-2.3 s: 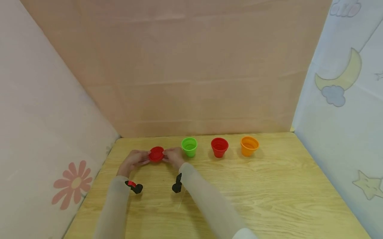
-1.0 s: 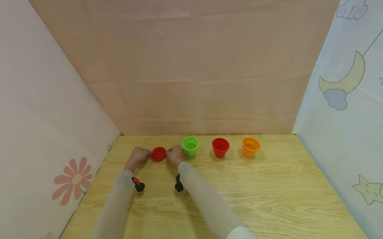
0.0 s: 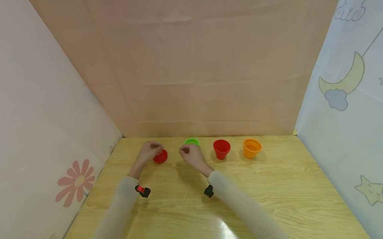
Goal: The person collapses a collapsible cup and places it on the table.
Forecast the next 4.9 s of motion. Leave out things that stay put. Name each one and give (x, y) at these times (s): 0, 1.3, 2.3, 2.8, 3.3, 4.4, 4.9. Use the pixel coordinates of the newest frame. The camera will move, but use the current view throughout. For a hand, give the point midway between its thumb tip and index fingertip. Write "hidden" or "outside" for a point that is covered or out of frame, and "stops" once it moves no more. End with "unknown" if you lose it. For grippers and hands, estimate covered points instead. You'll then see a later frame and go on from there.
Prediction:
green collapsible cup: (192, 143) (192, 147) (195, 154) (199, 167) (199, 174) (206, 181) (205, 187)
left hand: (164, 148) (190, 148) (194, 156) (199, 169) (199, 178) (205, 179) (204, 181)
right hand: (181, 152) (197, 150) (200, 158) (205, 170) (206, 179) (211, 181) (211, 185)

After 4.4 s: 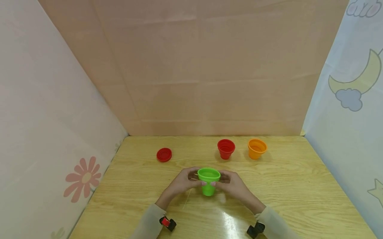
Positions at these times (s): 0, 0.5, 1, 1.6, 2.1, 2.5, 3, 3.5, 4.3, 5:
green collapsible cup: (209, 181) (208, 187) (208, 182) (209, 181) (211, 185) (211, 185) (211, 185) (211, 189) (211, 189) (208, 184)
left hand: (209, 178) (208, 181) (206, 179) (206, 181) (211, 186) (211, 185) (211, 184) (214, 187) (209, 185) (205, 183)
right hand: (214, 181) (215, 185) (220, 179) (218, 181) (218, 186) (219, 187) (218, 186) (218, 188) (218, 187) (218, 184)

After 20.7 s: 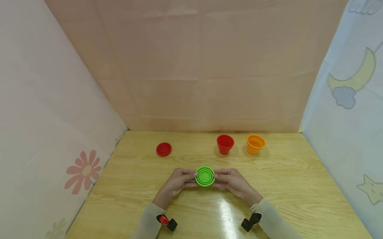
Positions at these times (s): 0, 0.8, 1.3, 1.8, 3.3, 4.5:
green collapsible cup: (205, 177) (199, 165) (194, 155) (192, 149) stops
left hand: (201, 177) (195, 165) (191, 155) (189, 149) (188, 150) (201, 140)
right hand: (215, 177) (208, 166) (203, 155) (201, 149) (202, 150) (228, 139)

